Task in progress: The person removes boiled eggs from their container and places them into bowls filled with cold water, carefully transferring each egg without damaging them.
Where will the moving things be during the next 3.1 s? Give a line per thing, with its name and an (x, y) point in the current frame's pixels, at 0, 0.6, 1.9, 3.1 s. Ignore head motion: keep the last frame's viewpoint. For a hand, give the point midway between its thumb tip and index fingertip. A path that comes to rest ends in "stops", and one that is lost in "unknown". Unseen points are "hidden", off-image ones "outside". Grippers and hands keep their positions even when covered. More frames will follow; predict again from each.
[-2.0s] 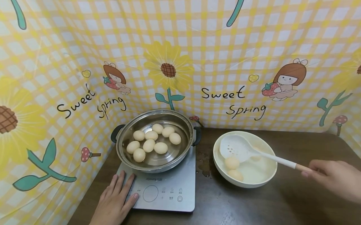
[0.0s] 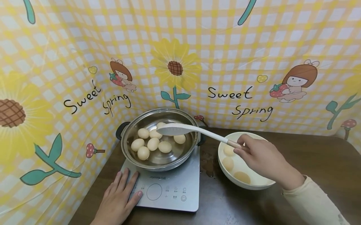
white slotted spoon with wooden handle: (196, 129) (197, 131) (184, 147) (181, 152)
boiled egg: (165, 147) (165, 147) (161, 162) (156, 155)
right hand: (229, 149) (229, 150) (217, 157) (214, 157)

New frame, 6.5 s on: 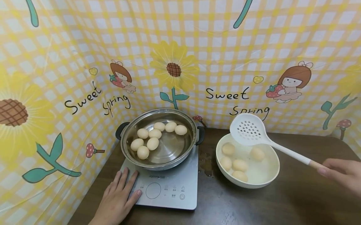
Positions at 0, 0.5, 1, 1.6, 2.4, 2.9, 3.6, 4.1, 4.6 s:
white slotted spoon with wooden handle: hidden (218, 125) (185, 127) (177, 131) (184, 143) (180, 149) (178, 150) (186, 144) (208, 139)
boiled egg: (153, 144) (153, 144) (153, 144) (153, 144) (159, 162) (158, 159) (156, 154) (168, 144) (190, 136)

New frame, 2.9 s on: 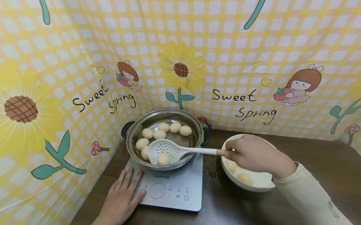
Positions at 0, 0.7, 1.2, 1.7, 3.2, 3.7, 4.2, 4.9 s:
white slotted spoon with wooden handle: (187, 150) (185, 151) (192, 145) (215, 140) hidden (277, 146) (278, 143) (242, 123)
boiled egg: (164, 159) (162, 154) (174, 145) (196, 137) hidden (245, 156) (259, 173) (259, 173)
right hand: (219, 156) (219, 155) (231, 152) (254, 151) unknown

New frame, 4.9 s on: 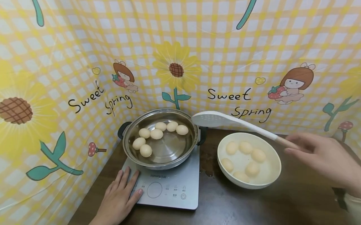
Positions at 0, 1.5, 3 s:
white slotted spoon with wooden handle: (237, 121) (198, 136) (182, 149)
boiled egg: (182, 130) (184, 146) (156, 152)
right hand: (276, 145) (231, 143) (216, 152)

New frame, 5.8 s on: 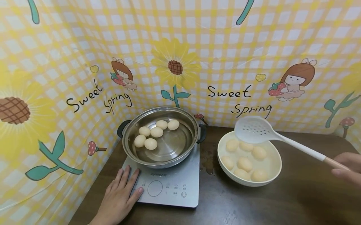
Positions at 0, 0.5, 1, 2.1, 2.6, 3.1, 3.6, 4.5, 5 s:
white slotted spoon with wooden handle: (278, 136) (221, 119) (181, 124) (180, 142) (179, 149) (178, 150) (180, 149) (231, 141) (268, 155)
boiled egg: (151, 144) (151, 144) (151, 144) (154, 160) (152, 158) (150, 157) (152, 151) (217, 133) (258, 148)
right hand: (322, 166) (256, 147) (213, 141) (213, 152) (211, 156) (210, 154) (218, 155) (276, 159) (314, 182)

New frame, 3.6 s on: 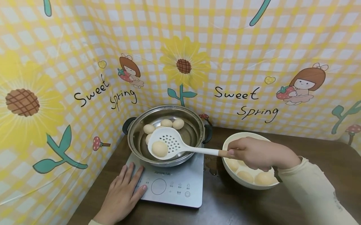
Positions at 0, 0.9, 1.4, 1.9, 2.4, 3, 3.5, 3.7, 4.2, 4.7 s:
white slotted spoon with wooden handle: (187, 148) (238, 143) (274, 158) (294, 152) (291, 144) (243, 122) (187, 121) (183, 125) (178, 139) (185, 142)
boiled egg: (160, 149) (225, 134) (265, 151) (266, 155) (266, 155) (266, 155) (266, 155) (266, 155) (266, 155) hidden
boiled egg: (148, 139) (148, 139) (148, 139) (148, 139) (148, 139) (148, 139) (148, 139) (148, 139) (153, 154) (164, 157)
right hand: (225, 156) (284, 163) (321, 187) (343, 186) (340, 178) (282, 157) (217, 143) (208, 143) (209, 153) (216, 155)

